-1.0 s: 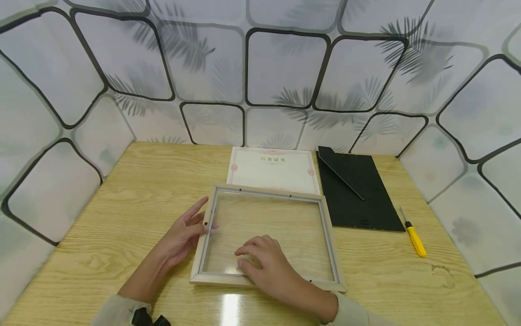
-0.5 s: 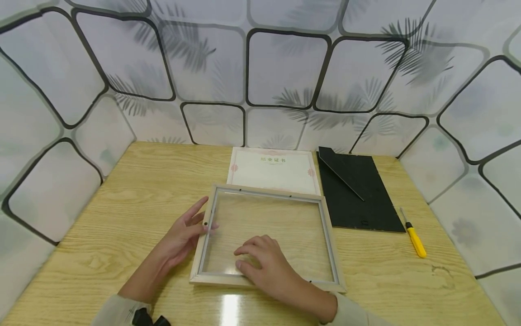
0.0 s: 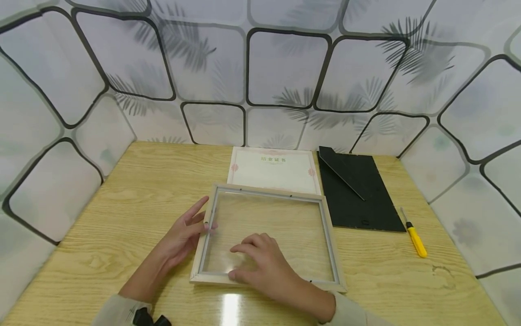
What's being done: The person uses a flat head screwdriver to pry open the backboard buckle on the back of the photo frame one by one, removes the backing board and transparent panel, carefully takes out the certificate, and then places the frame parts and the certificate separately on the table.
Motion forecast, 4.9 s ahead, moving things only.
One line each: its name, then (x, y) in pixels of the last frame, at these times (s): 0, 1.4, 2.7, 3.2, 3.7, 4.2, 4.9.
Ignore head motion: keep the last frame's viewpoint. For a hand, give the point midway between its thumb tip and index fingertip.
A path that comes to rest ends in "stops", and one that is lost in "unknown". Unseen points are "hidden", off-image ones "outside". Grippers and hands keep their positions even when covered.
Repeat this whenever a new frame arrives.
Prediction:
transparent plastic panel: (269, 234) (268, 228) (315, 181) (352, 196) (377, 206) (385, 215) (375, 217)
right hand: (229, 263) (234, 254) (332, 192) (387, 183) (431, 187) (465, 192) (448, 203)

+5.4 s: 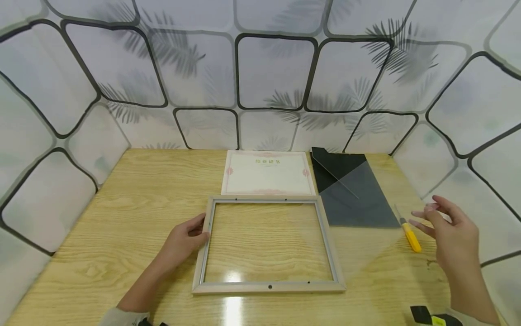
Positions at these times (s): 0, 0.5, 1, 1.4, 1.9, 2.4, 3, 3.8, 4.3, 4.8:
transparent plastic panel: (361, 221) (342, 232) (342, 239) (347, 245) (351, 240) (350, 220) (337, 192) (288, 170) (250, 170) (216, 170)
right hand: (426, 199) (409, 210) (406, 220) (405, 224) (419, 225) (425, 217) (402, 201) (333, 171) (296, 165) (263, 165)

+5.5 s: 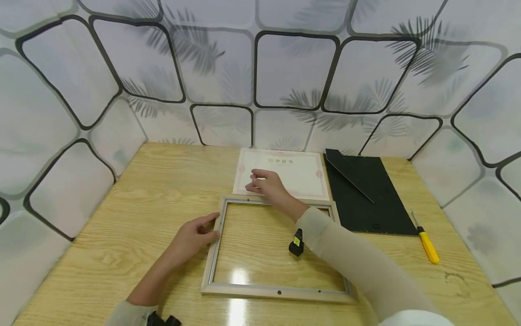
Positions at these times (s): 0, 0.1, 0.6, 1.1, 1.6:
transparent plastic panel: (208, 168) (205, 169) (192, 168) (186, 168) (187, 168)
right hand: (252, 175) (250, 176) (231, 176) (226, 176) (226, 177)

